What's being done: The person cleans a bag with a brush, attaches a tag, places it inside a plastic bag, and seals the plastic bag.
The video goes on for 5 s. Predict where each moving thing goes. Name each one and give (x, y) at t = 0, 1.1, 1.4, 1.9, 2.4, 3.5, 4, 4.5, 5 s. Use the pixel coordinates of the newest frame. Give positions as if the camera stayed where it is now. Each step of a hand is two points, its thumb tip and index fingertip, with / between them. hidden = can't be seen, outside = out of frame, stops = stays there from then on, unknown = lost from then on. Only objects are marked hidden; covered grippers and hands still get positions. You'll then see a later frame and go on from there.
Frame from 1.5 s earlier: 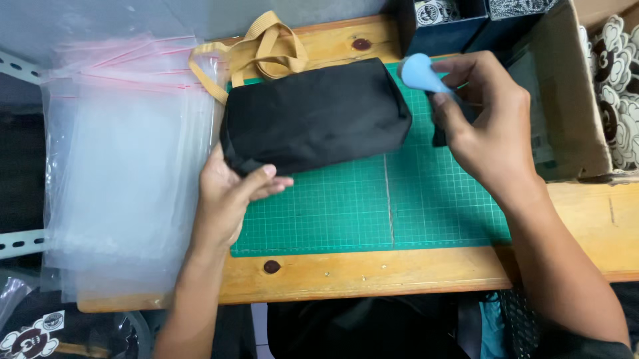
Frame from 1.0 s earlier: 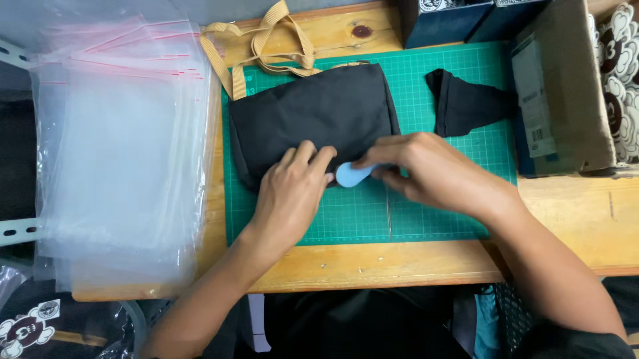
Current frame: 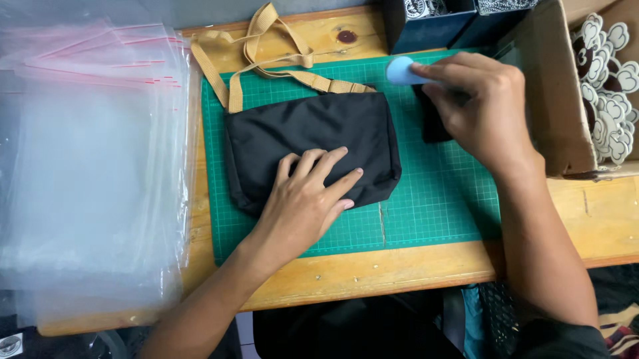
light blue brush: (427, 78) (402, 106) (407, 116) (420, 80) (404, 157) (409, 166) (434, 133) (394, 168) (378, 160)
left hand: (348, 202)/(358, 173) (357, 198)/(360, 141) (357, 199)/(359, 140) (358, 202)/(360, 142) (359, 203)/(360, 141) (345, 186)/(361, 143) (345, 186)/(361, 143) (343, 170)/(362, 142) (310, 148)/(311, 116)
right hand: (421, 83)/(414, 69) (390, 118)/(420, 127) (402, 116)/(392, 108) (410, 79)/(413, 72) (400, 169)/(389, 162) (406, 175)/(408, 177) (435, 136)/(433, 139) (390, 171)/(388, 172) (372, 164)/(366, 157)

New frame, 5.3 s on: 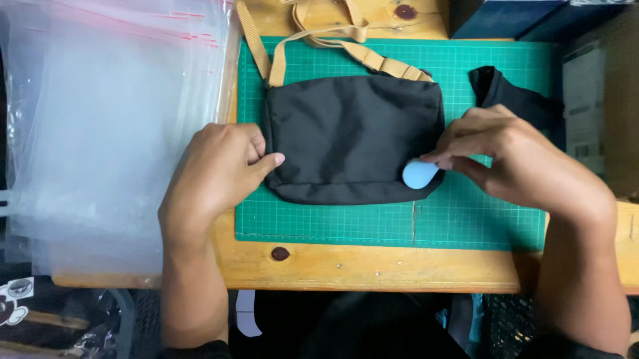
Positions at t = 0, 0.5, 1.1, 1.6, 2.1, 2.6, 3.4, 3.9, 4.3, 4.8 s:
light blue brush: (437, 163) (310, 171) (318, 81) (402, 59) (368, 80) (331, 151) (419, 127) (449, 64) (468, 74) (365, 60)
left hand: (282, 158)/(253, 171) (265, 162)/(262, 167) (261, 169)/(257, 172) (279, 141)/(247, 160) (277, 147)/(256, 168) (285, 140)/(262, 138) (309, 181)/(309, 132) (305, 183)/(308, 132) (305, 181)/(308, 131) (299, 180)/(305, 131)
right hand: (440, 165)/(426, 164) (308, 175)/(295, 171) (319, 89)/(315, 81) (400, 62)/(405, 55) (371, 83)/(369, 79) (330, 154)/(324, 157) (420, 136)/(417, 129) (433, 66)/(450, 60) (467, 78)/(471, 70) (365, 65)/(360, 62)

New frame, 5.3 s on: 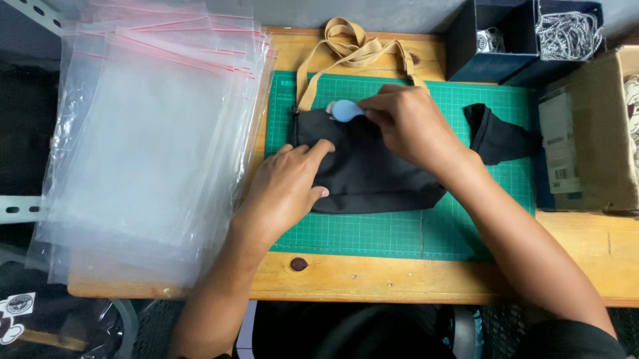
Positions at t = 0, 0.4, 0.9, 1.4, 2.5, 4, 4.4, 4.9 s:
black bag with tan strap: (369, 160) (369, 158) (374, 159) (374, 158) (377, 155) (374, 155) (373, 153) (373, 142)
light blue brush: (366, 111) (446, 161) (495, 111) (494, 113) (493, 114) (497, 116) stops
left hand: (323, 195)/(329, 150) (341, 189)/(326, 157) (355, 181)/(337, 153) (351, 171)/(341, 145) (389, 188)/(415, 155) (393, 195)/(408, 165) (412, 194)/(409, 153) (387, 150)/(382, 104)
right hand: (368, 113)/(359, 112) (455, 161)/(441, 160) (505, 116)/(494, 101) (451, 143)/(452, 138) (479, 118)/(494, 93) (490, 114)/(493, 97) (440, 135)/(441, 120) (444, 138)/(439, 131)

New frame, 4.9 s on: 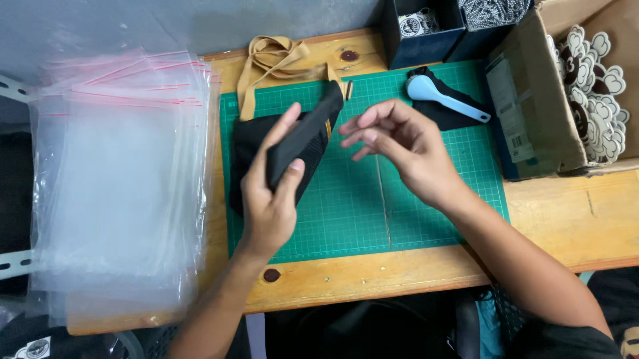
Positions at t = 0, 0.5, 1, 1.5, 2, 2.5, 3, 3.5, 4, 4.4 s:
black bag with tan strap: (288, 152) (301, 150) (340, 214) (336, 210) (307, 190) (329, 195) (330, 210) (327, 226) stops
left hand: (298, 157)/(292, 113) (209, 142)/(238, 106) (299, 161)/(290, 144) (247, 128)/(235, 124) (186, 136)/(170, 151) (196, 125)/(192, 134) (179, 130)/(211, 120) (194, 123)/(247, 135) (242, 129)/(275, 149) (302, 156)/(291, 140)
right hand: (364, 133)/(360, 127) (360, 127)/(357, 96) (354, 175)/(337, 147) (377, 139)/(369, 109) (425, 94)/(430, 56) (400, 129)/(383, 118) (392, 153)/(368, 147) (380, 177)/(364, 164) (252, 152)/(258, 136) (329, 103)/(318, 72)

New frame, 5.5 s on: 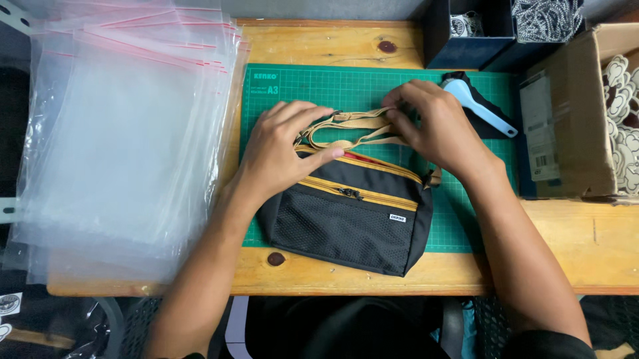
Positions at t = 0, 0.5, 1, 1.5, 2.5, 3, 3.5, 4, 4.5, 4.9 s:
left hand: (342, 151)/(332, 113) (322, 133)/(317, 121) (308, 132)/(316, 120) (310, 143)/(312, 125) (324, 151)/(317, 108) (318, 132)/(321, 119) (323, 134)/(332, 124) (335, 167)/(336, 160) (330, 166)/(328, 160) (342, 158)/(333, 157)
right hand: (389, 113)/(388, 106) (384, 137)/(377, 109) (380, 127)/(382, 125) (387, 132)/(390, 130) (374, 128)/(382, 124) (383, 126)/(378, 124) (362, 141)/(360, 122) (373, 141)/(374, 135) (369, 148)/(371, 139) (367, 154)/(367, 146)

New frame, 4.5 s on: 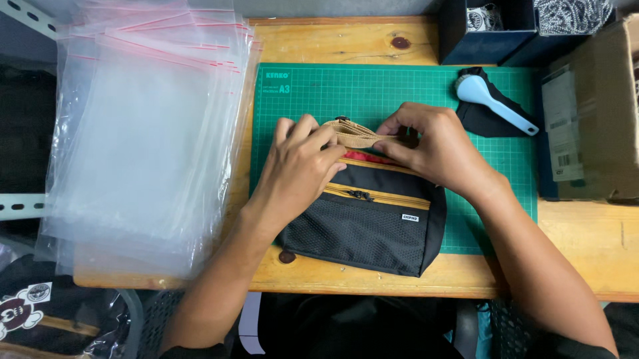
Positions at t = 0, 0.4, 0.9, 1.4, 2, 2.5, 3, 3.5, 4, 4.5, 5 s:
black bag with tan strap: (362, 213) (366, 215) (357, 225) (356, 216) (368, 193) (354, 186) (354, 177) (358, 174) (358, 175) (366, 180) (347, 177)
small metal ball chain: hidden hidden hidden hidden hidden hidden hidden hidden outside (543, 56) (434, 112)
left hand: (341, 165)/(339, 159) (352, 158)/(343, 156) (360, 161)/(349, 163) (348, 151)/(348, 154) (354, 148)/(343, 141) (339, 138)/(330, 136) (333, 121)/(327, 126) (357, 132)/(354, 133) (370, 142)/(367, 138) (415, 153)/(419, 139) (401, 132)/(409, 130)
right hand: (380, 147)/(382, 138) (378, 154)/(378, 145) (385, 187)/(367, 186) (381, 174)/(358, 171) (401, 126)/(394, 119) (396, 135)/(389, 131) (527, 41)/(519, 29) (550, 28)/(538, 15) outside (579, 24)/(579, 20) (438, 115)/(433, 87)

